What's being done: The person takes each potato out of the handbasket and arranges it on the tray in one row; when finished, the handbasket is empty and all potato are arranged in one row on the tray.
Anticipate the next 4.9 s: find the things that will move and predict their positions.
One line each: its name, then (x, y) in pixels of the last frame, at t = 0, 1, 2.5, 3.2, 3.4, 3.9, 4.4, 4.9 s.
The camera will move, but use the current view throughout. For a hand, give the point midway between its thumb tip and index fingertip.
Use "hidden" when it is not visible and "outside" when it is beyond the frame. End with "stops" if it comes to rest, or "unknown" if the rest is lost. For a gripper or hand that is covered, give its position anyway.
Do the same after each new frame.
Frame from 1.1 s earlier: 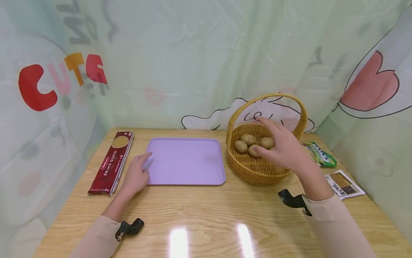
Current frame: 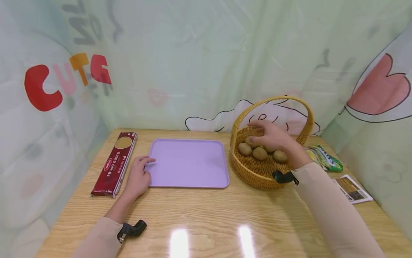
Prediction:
small brown potato: (245, 149) (242, 150) (241, 151) (252, 144) (255, 147) (253, 155) (236, 160) (210, 161)
right hand: (257, 132) (249, 146) (248, 150) (259, 142) (262, 144) (260, 153) (244, 158) (218, 159)

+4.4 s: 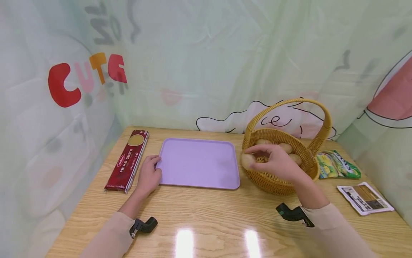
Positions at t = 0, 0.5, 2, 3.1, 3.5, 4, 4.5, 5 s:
small brown potato: (248, 161) (221, 162) (177, 148) (171, 146) stops
right hand: (256, 160) (229, 160) (186, 144) (184, 143) (195, 144) (212, 150) (242, 151) (272, 133)

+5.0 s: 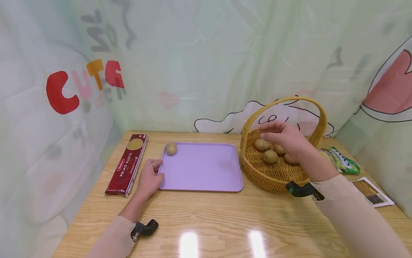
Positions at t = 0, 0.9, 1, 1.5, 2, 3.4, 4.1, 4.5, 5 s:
small brown potato: (262, 144) (260, 144) (260, 144) (256, 150) (256, 148) (267, 149) (239, 164) (221, 165) (206, 152)
right hand: (269, 132) (267, 141) (266, 142) (262, 146) (262, 147) (274, 146) (248, 161) (229, 160) (215, 147)

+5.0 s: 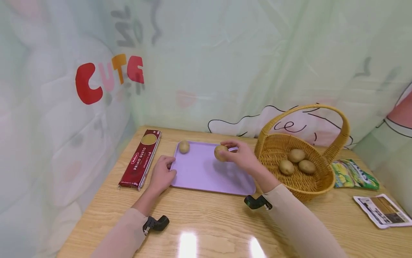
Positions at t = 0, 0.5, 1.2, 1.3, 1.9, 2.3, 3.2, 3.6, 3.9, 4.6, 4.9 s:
small brown potato: (221, 153) (206, 149) (196, 149) stops
right hand: (229, 148) (213, 145) (204, 145) (204, 145) (208, 142) (217, 144) (236, 153) (253, 155) (272, 151) (290, 138) (293, 142)

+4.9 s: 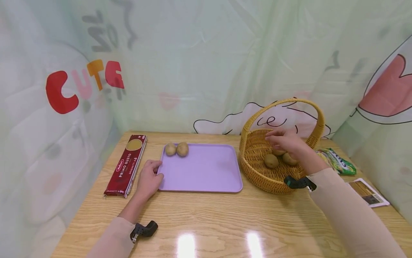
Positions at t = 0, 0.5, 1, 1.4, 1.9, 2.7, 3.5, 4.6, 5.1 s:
small brown potato: (271, 161) (271, 161) (265, 159) (263, 155) (261, 146) (253, 159) (216, 158) (197, 150) (196, 149)
right hand: (275, 136) (274, 151) (271, 156) (270, 154) (268, 144) (261, 158) (224, 156) (204, 147) (204, 146)

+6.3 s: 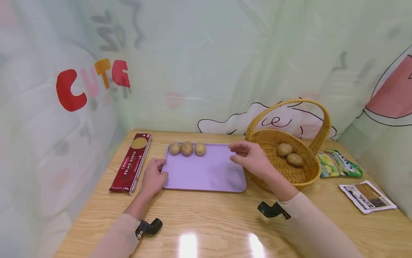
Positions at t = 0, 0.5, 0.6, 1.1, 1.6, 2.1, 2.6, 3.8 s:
small brown potato: (285, 149) (285, 149) (285, 149) (285, 149) (285, 149) (281, 149) (275, 149) (265, 141)
right hand: (239, 153) (265, 143) (268, 138) (274, 131) (281, 134) (290, 147) (279, 147) (271, 133)

